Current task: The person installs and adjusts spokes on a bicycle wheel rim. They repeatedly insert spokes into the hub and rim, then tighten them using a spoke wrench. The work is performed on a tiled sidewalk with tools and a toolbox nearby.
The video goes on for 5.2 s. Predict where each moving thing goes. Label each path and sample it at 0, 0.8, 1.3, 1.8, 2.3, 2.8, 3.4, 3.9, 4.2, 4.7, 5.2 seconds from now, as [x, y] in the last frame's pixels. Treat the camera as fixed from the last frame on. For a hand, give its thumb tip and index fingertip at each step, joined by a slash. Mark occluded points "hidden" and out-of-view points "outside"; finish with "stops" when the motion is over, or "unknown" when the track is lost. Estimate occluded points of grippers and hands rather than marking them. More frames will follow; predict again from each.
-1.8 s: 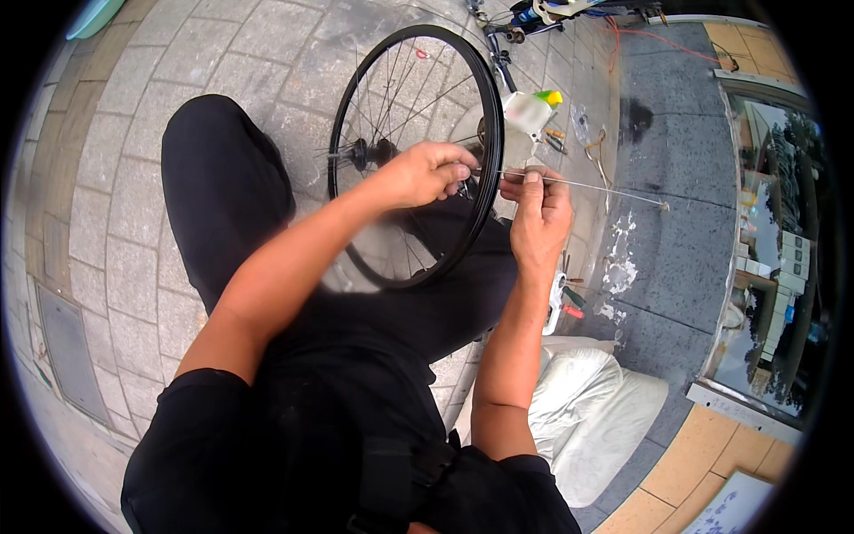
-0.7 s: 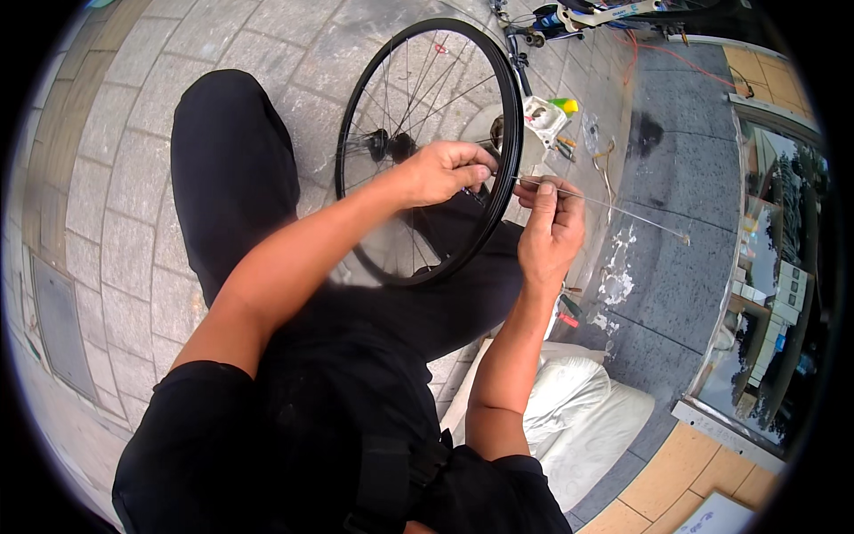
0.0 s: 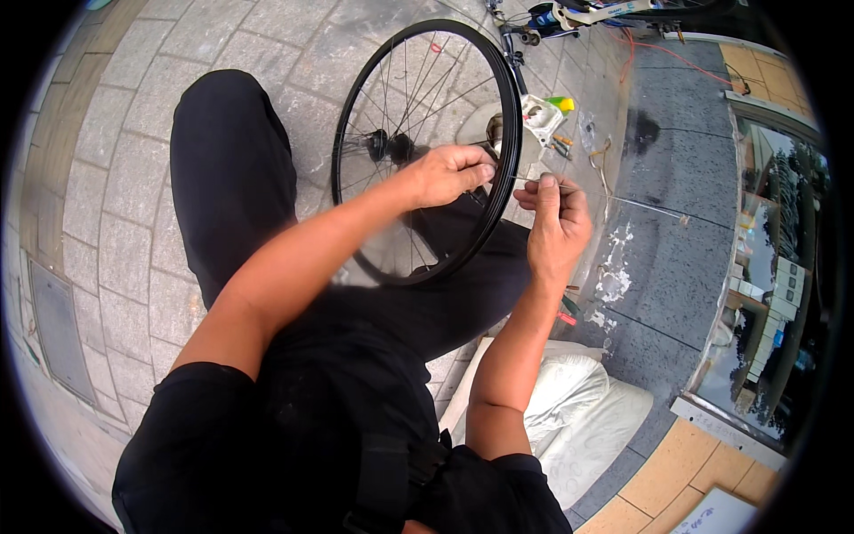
black spoked bicycle wheel: [416, 150] [417, 149] [418, 149] [419, 150] [418, 150] [424, 156] [427, 161] [436, 148] [427, 131] [415, 113] [434, 107]
long silver spoke: [600, 196] [596, 203] [599, 197] [598, 200] [598, 199] [604, 207] [469, 251] [450, 237] [443, 232] [446, 235] hidden
left hand: [489, 179]/[491, 179] [488, 175]/[490, 174] [487, 172]/[490, 173] [486, 169]/[489, 172] [484, 175]/[488, 173] [475, 169]/[480, 166] [419, 129]/[424, 121] [444, 113]/[410, 115] [437, 103]/[405, 110] [419, 85]/[389, 101] [420, 99]/[397, 109]
right hand: [550, 177]/[543, 181] [542, 177]/[537, 181] [542, 174]/[536, 184] [542, 179]/[539, 186] [540, 182]/[539, 183] [574, 199]/[560, 188] [458, 268]/[454, 260] [441, 243]/[436, 247] [433, 244]/[435, 250] [432, 246]/[433, 252] [447, 238]/[447, 251]

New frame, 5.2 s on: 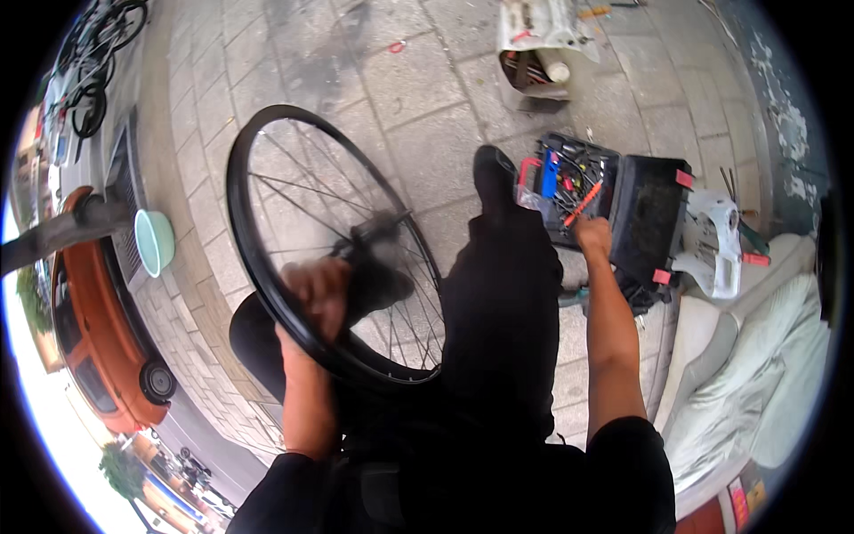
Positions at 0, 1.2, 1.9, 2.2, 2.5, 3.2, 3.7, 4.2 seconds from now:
black spoked bicycle wheel: [344, 247] [365, 282] [356, 304] [355, 303] [356, 309] [359, 303] [364, 304] [389, 267]
long silver spoke: hidden [333, 246] [464, 282] [471, 271] [453, 284] [443, 277] hidden hidden
left hand: [300, 296]/[306, 305] [372, 255]/[389, 259] [351, 281]/[360, 278] [347, 282]/[359, 278] [352, 284]/[361, 284] [361, 277]/[370, 275] [376, 271]/[387, 245] [409, 249]/[413, 229]
right hand: [583, 217]/[593, 227] [359, 284]/[365, 273] [406, 307]/[399, 281] [408, 298]/[401, 275] [409, 305]/[402, 278] [400, 281]/[424, 277] [372, 317]/[391, 289] [418, 272]/[426, 262]

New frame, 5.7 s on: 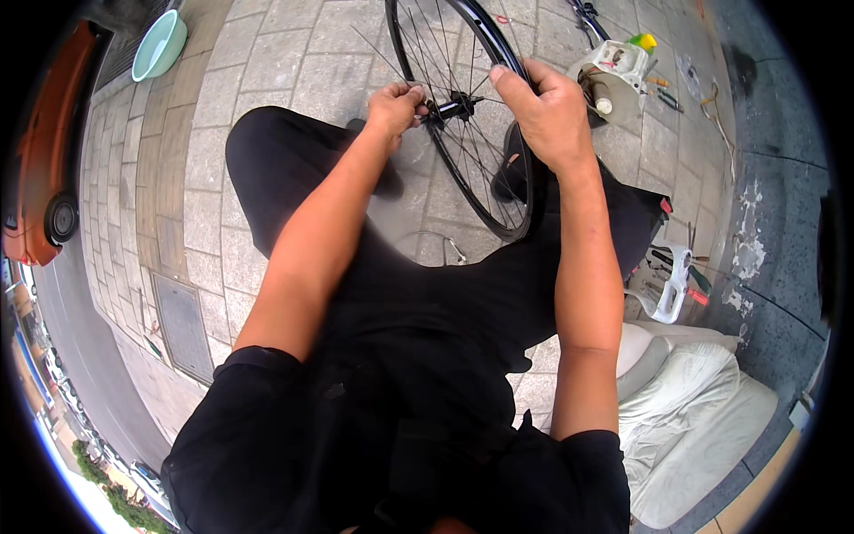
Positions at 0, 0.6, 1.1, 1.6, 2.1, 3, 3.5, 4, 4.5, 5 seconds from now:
black spoked bicycle wheel: [460, 107] [474, 111] [411, 123] [401, 131] [405, 132] [415, 128] [412, 128] [410, 105] [433, 115] [429, 111]
long silver spoke: hidden hidden [348, 33] [300, 56] [301, 57] [313, 55] [309, 61] [366, 51] hidden hidden
left hand: [421, 89]/[423, 93] [436, 173]/[442, 163] [394, 175]/[403, 166] [363, 124]/[359, 122] [375, 113]/[359, 120] [329, 81]/[332, 81] [316, 57]/[321, 52] [365, 54]/[363, 30] [382, 36]/[407, 35] [451, 54]/[468, 50]
right hand: [497, 74]/[508, 90] [479, 71]/[483, 82] [356, 122]/[386, 113] [319, 148]/[349, 123] [329, 147]/[345, 123] [338, 141]/[361, 124] [338, 138]/[365, 134] [423, 141]/[434, 117] [486, 142]/[474, 129] [525, 156]/[511, 153]

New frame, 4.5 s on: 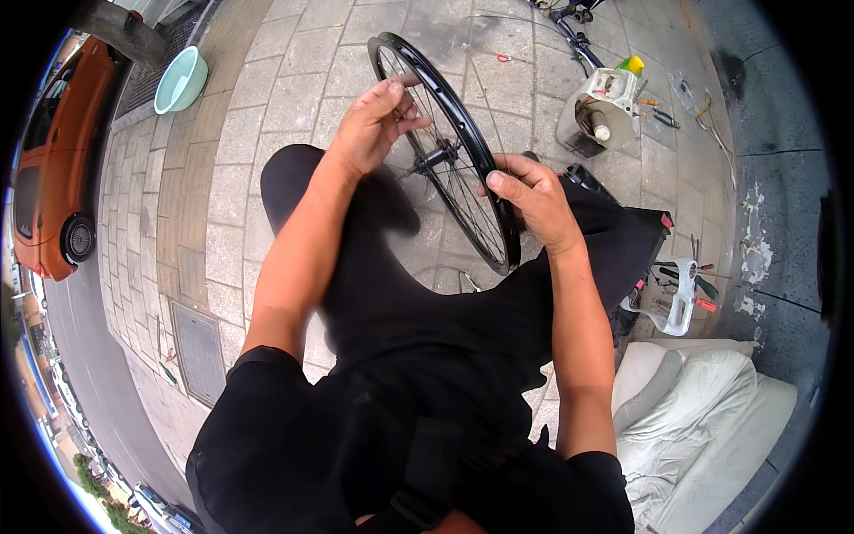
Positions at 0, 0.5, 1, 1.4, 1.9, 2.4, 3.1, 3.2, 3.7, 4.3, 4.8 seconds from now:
black spoked bicycle wheel: [447, 154] [444, 151] [443, 140] [443, 140] [440, 137] [440, 142] [446, 152] stops
long silver spoke: hidden hidden hidden hidden hidden hidden [570, 38] [566, 36] [548, 38] [558, 33] [558, 36]
left hand: [401, 84]/[422, 82] [460, 100]/[474, 94] [455, 104]/[472, 105] [454, 116]/[471, 116] [462, 118]/[478, 115] [437, 92]/[450, 87] [460, 134]/[472, 130] [459, 135]/[471, 131] [459, 130]/[473, 127] [481, 121]/[492, 120] [481, 123]/[494, 118]
right hand: [493, 175]/[483, 165] [528, 186]/[516, 184] [514, 200]/[506, 186] [504, 150]/[499, 157] [473, 78]/[471, 95] [477, 93]/[481, 118] [505, 56]/[497, 77] [498, 62]/[492, 82] [474, 79]/[479, 84] [494, 80]/[501, 89] [500, 77]/[507, 88]

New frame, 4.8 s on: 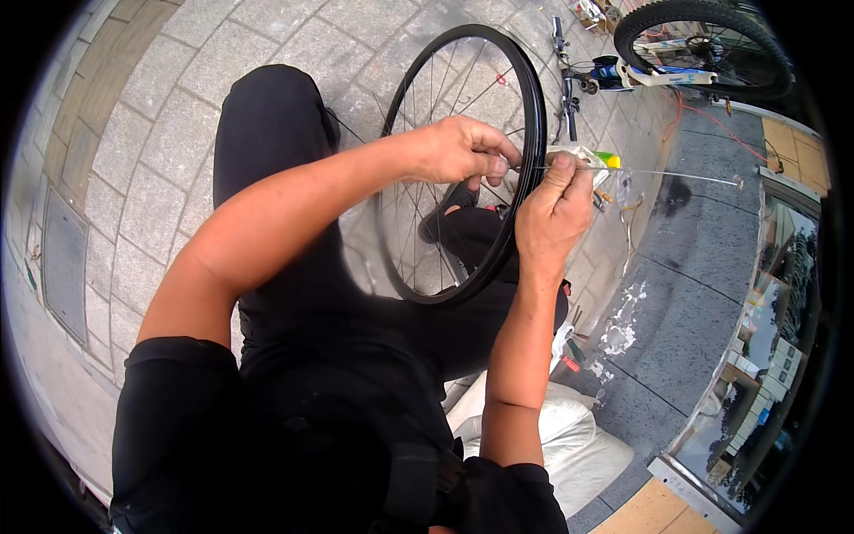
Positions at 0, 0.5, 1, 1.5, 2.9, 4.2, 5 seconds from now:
black spoked bicycle wheel: [454, 166] [453, 165] [455, 170] [461, 185] [434, 169] [456, 174] [474, 197]
left hand: [506, 170]/[513, 168] [508, 169]/[514, 165] [517, 164]/[521, 173] [509, 165]/[513, 167] [518, 173]/[525, 174] [502, 168]/[510, 174] [492, 163]/[489, 160]
right hand: [565, 158]/[555, 163] [559, 160]/[551, 166] [553, 163]/[554, 162] [550, 161]/[550, 170] [565, 166]/[558, 169] [564, 180]/[567, 180] [595, 313]/[590, 300]

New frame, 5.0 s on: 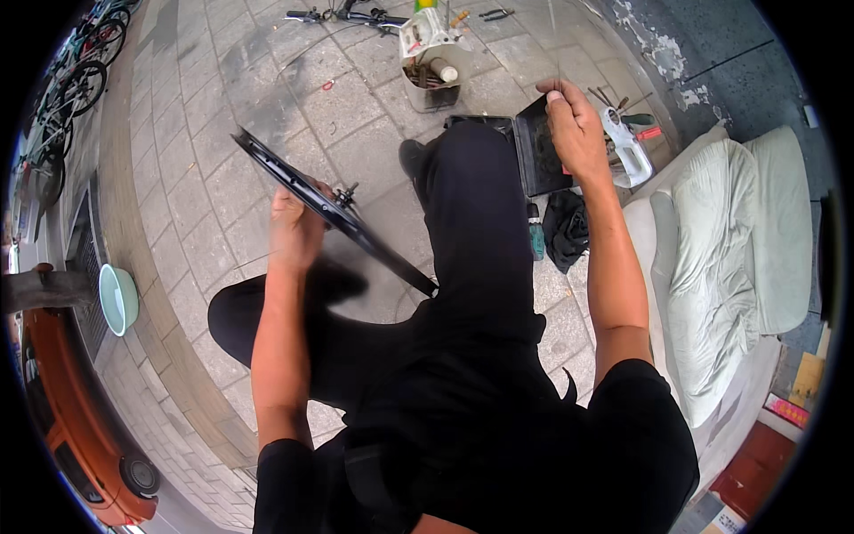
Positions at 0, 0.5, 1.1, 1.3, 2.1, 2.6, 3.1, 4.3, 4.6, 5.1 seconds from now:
black spoked bicycle wheel: [334, 211] [341, 194] [328, 186] [326, 181] [330, 171] [323, 161] [311, 200] [321, 225] [318, 226] [312, 225]
long silver spoke: hidden [507, 165] [504, 175] [506, 177] [504, 176] [507, 177] [524, 53] [294, 140] [314, 137] [356, 104]
left hand: [302, 192]/[308, 187] [276, 198]/[279, 199] [268, 182]/[259, 209] [271, 182]/[262, 206] [267, 172]/[269, 193] [275, 171]/[277, 189] [287, 199]/[295, 196] [315, 189]/[317, 181] [314, 188]/[320, 186] [306, 190]/[316, 194]
right hand: [552, 97]/[539, 94] [507, 180]/[509, 183] [501, 192]/[509, 195] [503, 193]/[511, 195] [504, 195]/[509, 196] [506, 192]/[519, 196] [503, 72]/[500, 81] [313, 178]/[326, 190] [312, 181]/[323, 191] [333, 143]/[328, 154]

